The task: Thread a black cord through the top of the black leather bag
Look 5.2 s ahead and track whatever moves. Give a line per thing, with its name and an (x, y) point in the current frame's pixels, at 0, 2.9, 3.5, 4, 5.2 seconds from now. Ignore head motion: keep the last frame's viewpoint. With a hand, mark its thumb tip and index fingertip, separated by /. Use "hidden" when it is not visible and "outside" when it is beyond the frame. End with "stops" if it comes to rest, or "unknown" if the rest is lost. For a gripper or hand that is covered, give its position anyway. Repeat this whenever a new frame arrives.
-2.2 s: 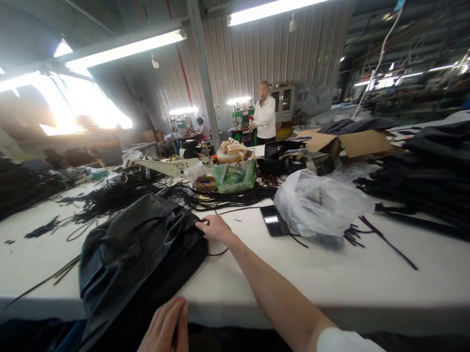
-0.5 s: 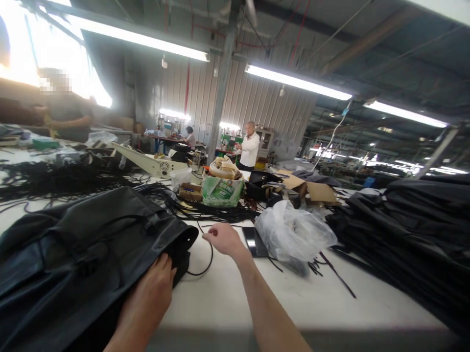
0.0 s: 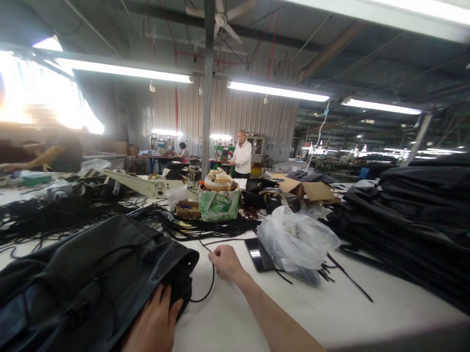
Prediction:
black leather bag: (95, 288) hidden hidden (123, 258) (96, 286)
black cord: (213, 279) (205, 268) (197, 271) (201, 303) (196, 297)
right hand: (207, 255)/(211, 261) (204, 265)/(194, 273) (198, 270)/(189, 273) (195, 266)/(187, 271) (191, 266)/(182, 258)

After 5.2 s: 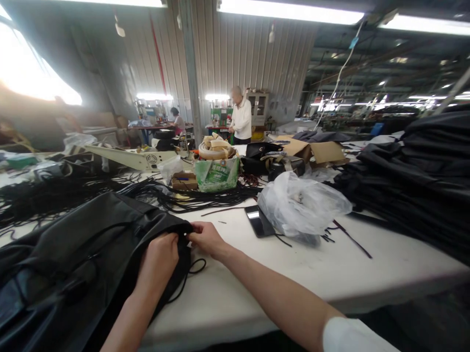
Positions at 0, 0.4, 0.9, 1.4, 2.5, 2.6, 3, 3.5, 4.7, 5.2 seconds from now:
black leather bag: (84, 269) (84, 269) (85, 268) (88, 260) (83, 271) (82, 273) (85, 275) (84, 271) (96, 245) (92, 250)
black cord: (197, 266) (197, 266) (198, 267) (198, 267) (210, 213) (214, 212) (225, 210) (230, 211) (229, 215) (225, 223)
left hand: (175, 236)/(181, 241) (175, 234)/(180, 240) (176, 233)/(180, 241) (177, 233)/(181, 241) (177, 239)/(173, 235) (178, 246)/(175, 239) (170, 253)/(170, 242) (180, 261)/(175, 248) (196, 250)/(189, 237) unknown
right hand: (189, 239)/(180, 232) (189, 239)/(179, 234) (189, 239)/(179, 235) (189, 238)/(179, 235) (237, 186)/(236, 189) (252, 180)/(252, 183) (282, 170)/(279, 170) (292, 177)/(289, 169) (287, 176)/(286, 170) unknown

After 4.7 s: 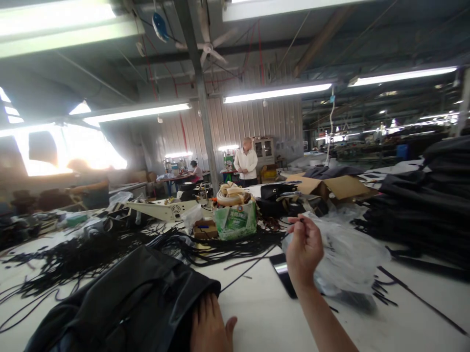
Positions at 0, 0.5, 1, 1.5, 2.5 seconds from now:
black leather bag: (128, 305) (126, 310) (123, 316) (120, 322) (129, 312)
black cord: (251, 266) (249, 276) (246, 288) (252, 266) (250, 269)

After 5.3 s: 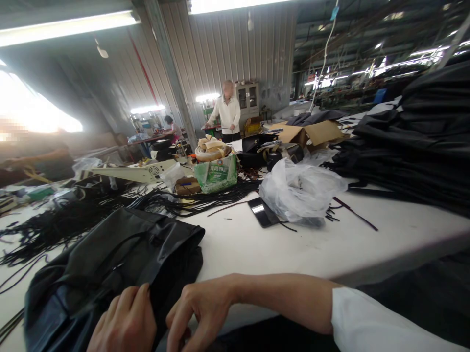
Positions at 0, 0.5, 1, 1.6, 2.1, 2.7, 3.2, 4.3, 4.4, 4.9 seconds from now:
black leather bag: hidden (86, 297) (60, 317) (51, 320) (60, 305) (80, 298) stops
black cord: hidden (192, 292) (191, 290) (165, 259) (167, 253) (176, 252) (162, 259) (160, 250) stops
right hand: outside (174, 273)/(173, 277) (172, 263)/(181, 271) (168, 263)/(175, 273) (164, 262)/(165, 269) (170, 251)/(172, 261) (164, 258)/(164, 269) (162, 264)/(164, 268) (161, 265)/(165, 269) (159, 268)/(162, 271)

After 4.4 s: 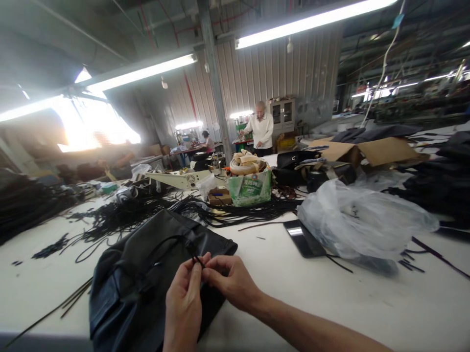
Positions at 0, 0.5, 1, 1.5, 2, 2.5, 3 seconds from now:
black cord: (197, 257) (198, 257) (196, 266) (191, 267) (190, 267) (189, 265) (185, 262)
left hand: (201, 262)/(202, 259) (204, 267)/(204, 263) (202, 275)/(201, 270) (199, 273)/(198, 270) (198, 275)/(196, 271) (196, 275)/(195, 270) (192, 268)/(192, 265)
right hand: (200, 273)/(201, 279) (198, 276)/(199, 280) (201, 284)/(201, 288) (201, 290)/(202, 295) (200, 292)/(202, 294) (201, 293)/(204, 296) (199, 287)/(198, 284)

